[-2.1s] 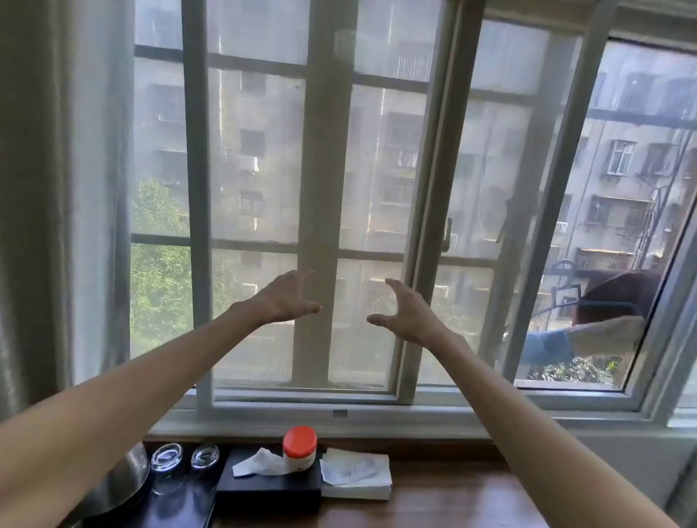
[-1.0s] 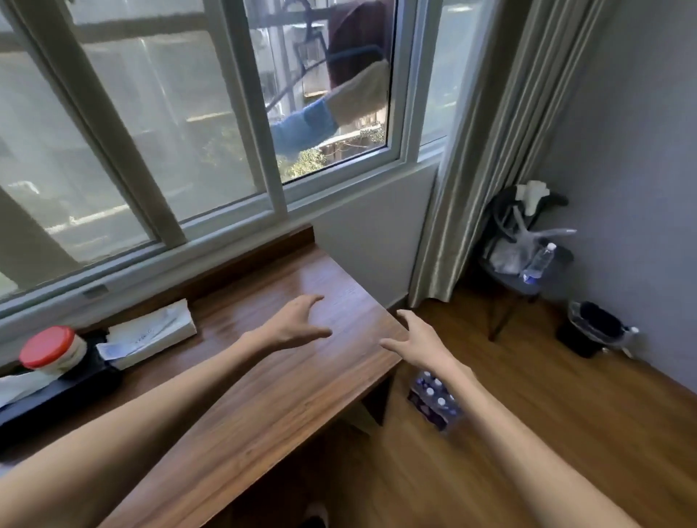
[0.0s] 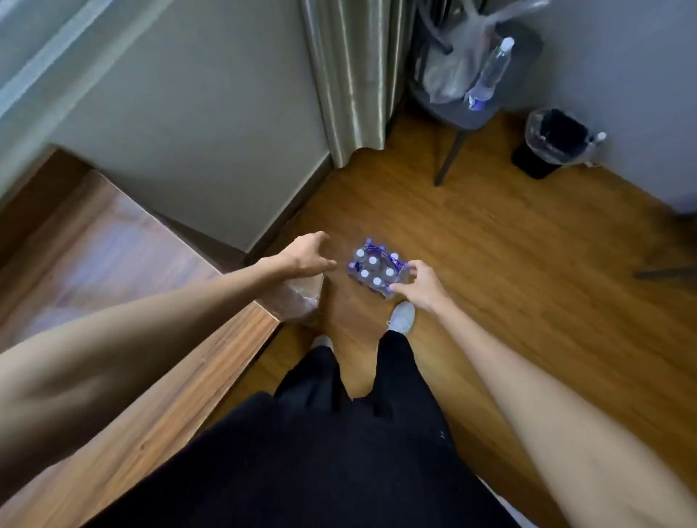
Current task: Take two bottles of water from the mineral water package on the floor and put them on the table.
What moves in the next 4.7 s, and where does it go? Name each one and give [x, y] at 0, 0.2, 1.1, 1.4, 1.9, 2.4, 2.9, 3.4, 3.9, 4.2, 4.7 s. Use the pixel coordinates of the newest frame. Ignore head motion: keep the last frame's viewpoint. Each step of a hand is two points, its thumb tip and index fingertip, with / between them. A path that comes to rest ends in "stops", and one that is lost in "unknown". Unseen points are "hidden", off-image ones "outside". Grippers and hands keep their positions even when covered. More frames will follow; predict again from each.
clear water bottle with white cap and blue label: [372, 262] [372, 262] [372, 262] [376, 261] [376, 255] [376, 247] [379, 252] [258, 348] outside outside outside
clear water bottle with white cap and blue label: [389, 273] [389, 273] [389, 273] [388, 271] [389, 270] [393, 253] [406, 237] [273, 317] outside outside outside
left hand: [337, 263]/[324, 234] [349, 254]/[333, 236] [375, 262]/[370, 256] [378, 263]/[370, 254] [378, 261]/[376, 252] [378, 247]/[369, 239] [392, 242]/[372, 241] [240, 345]/[203, 376] outside outside outside
right hand: [387, 288]/[405, 267] [396, 272]/[412, 256] [385, 276]/[392, 271] [386, 269]/[394, 264] [388, 269]/[396, 264] [391, 253]/[404, 249] [402, 240]/[416, 224] [244, 361]/[258, 313] outside outside outside

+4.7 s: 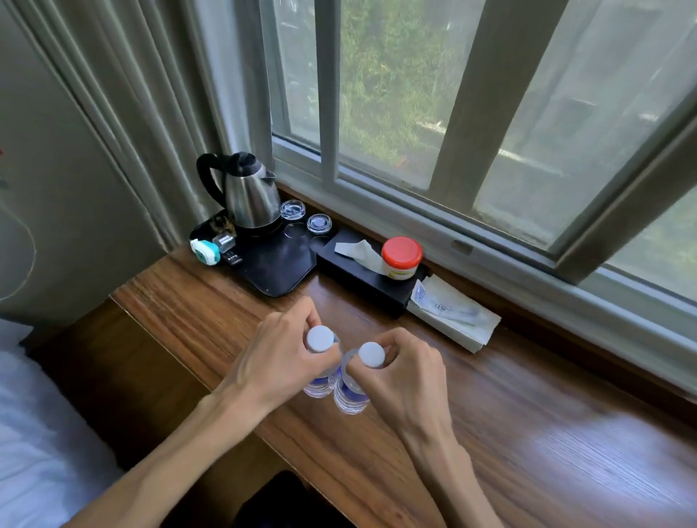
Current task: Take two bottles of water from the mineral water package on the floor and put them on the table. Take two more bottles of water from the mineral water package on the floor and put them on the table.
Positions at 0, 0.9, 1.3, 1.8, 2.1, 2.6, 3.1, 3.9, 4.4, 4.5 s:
clear water bottle with white cap and blue label: [320, 365] [334, 276] [334, 270] stops
clear water bottle with white cap and blue label: [358, 380] [357, 289] [359, 282] stops
left hand: [338, 343]/[314, 334] [341, 249]/[328, 239] [339, 242]/[326, 229] [338, 246]/[326, 229] [334, 241]/[328, 225] [400, 360]/[413, 321] outside outside outside outside
right hand: [354, 362]/[373, 359] [352, 254]/[370, 263] [354, 243]/[371, 250] [349, 245]/[366, 247] [348, 250]/[377, 250] [422, 382]/[467, 368] outside outside outside outside

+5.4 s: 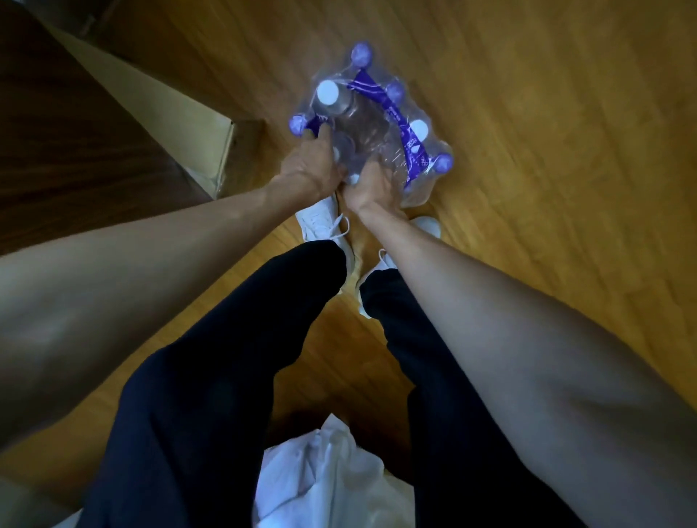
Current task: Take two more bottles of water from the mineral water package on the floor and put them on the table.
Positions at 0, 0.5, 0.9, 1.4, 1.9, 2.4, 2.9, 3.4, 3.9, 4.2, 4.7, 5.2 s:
clear water bottle with white cap and blue label: [341, 149] [340, 143] [297, 169] hidden hidden hidden hidden hidden hidden hidden hidden hidden
clear water bottle with white cap and blue label: [357, 176] [363, 165] [382, 205] hidden hidden hidden hidden hidden hidden hidden hidden hidden
left hand: [344, 163]/[325, 133] [337, 163]/[323, 126] [329, 203]/[283, 162] unknown
right hand: [348, 176]/[369, 163] [365, 171]/[368, 171] [369, 225]/[403, 193] unknown

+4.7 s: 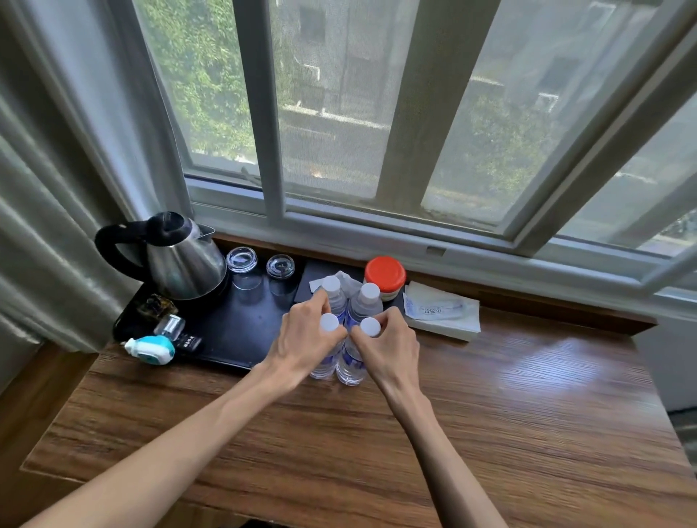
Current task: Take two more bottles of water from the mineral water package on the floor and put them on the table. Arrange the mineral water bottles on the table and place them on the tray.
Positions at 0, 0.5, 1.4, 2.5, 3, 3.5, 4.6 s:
clear water bottle with white cap and blue label: [325, 349] [321, 345] [318, 344] [243, 324] [221, 286] [227, 267] [226, 261]
clear water bottle with white cap and blue label: [356, 353] [352, 351] [354, 351] [282, 325] [247, 288] [252, 271] [255, 266]
left hand: [340, 326]/[324, 320] [334, 320]/[315, 315] [332, 376]/[309, 330] [263, 342]/[251, 305] [239, 306]/[225, 287] [242, 288]/[228, 273] [334, 342]/[321, 317]
right hand: [358, 326]/[373, 328] [348, 324]/[367, 326] [338, 368]/[369, 339] [269, 345]/[292, 319] [241, 303]/[259, 287] [243, 284]/[265, 272] [346, 337]/[378, 331]

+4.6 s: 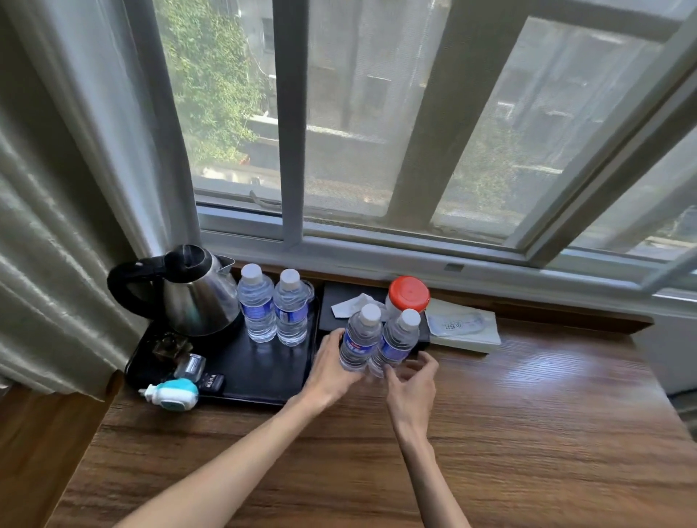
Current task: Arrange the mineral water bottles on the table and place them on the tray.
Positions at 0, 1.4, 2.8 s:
clear water bottle with white cap and blue label: [359, 339] [247, 344] [249, 333]
clear water bottle with white cap and blue label: [395, 342] [285, 344] [287, 336]
left hand: [375, 371]/[356, 345] [264, 369]/[243, 342] [268, 351]/[242, 334]
right hand: [384, 363]/[414, 354] [264, 359]/[291, 337] [261, 352]/[296, 328]

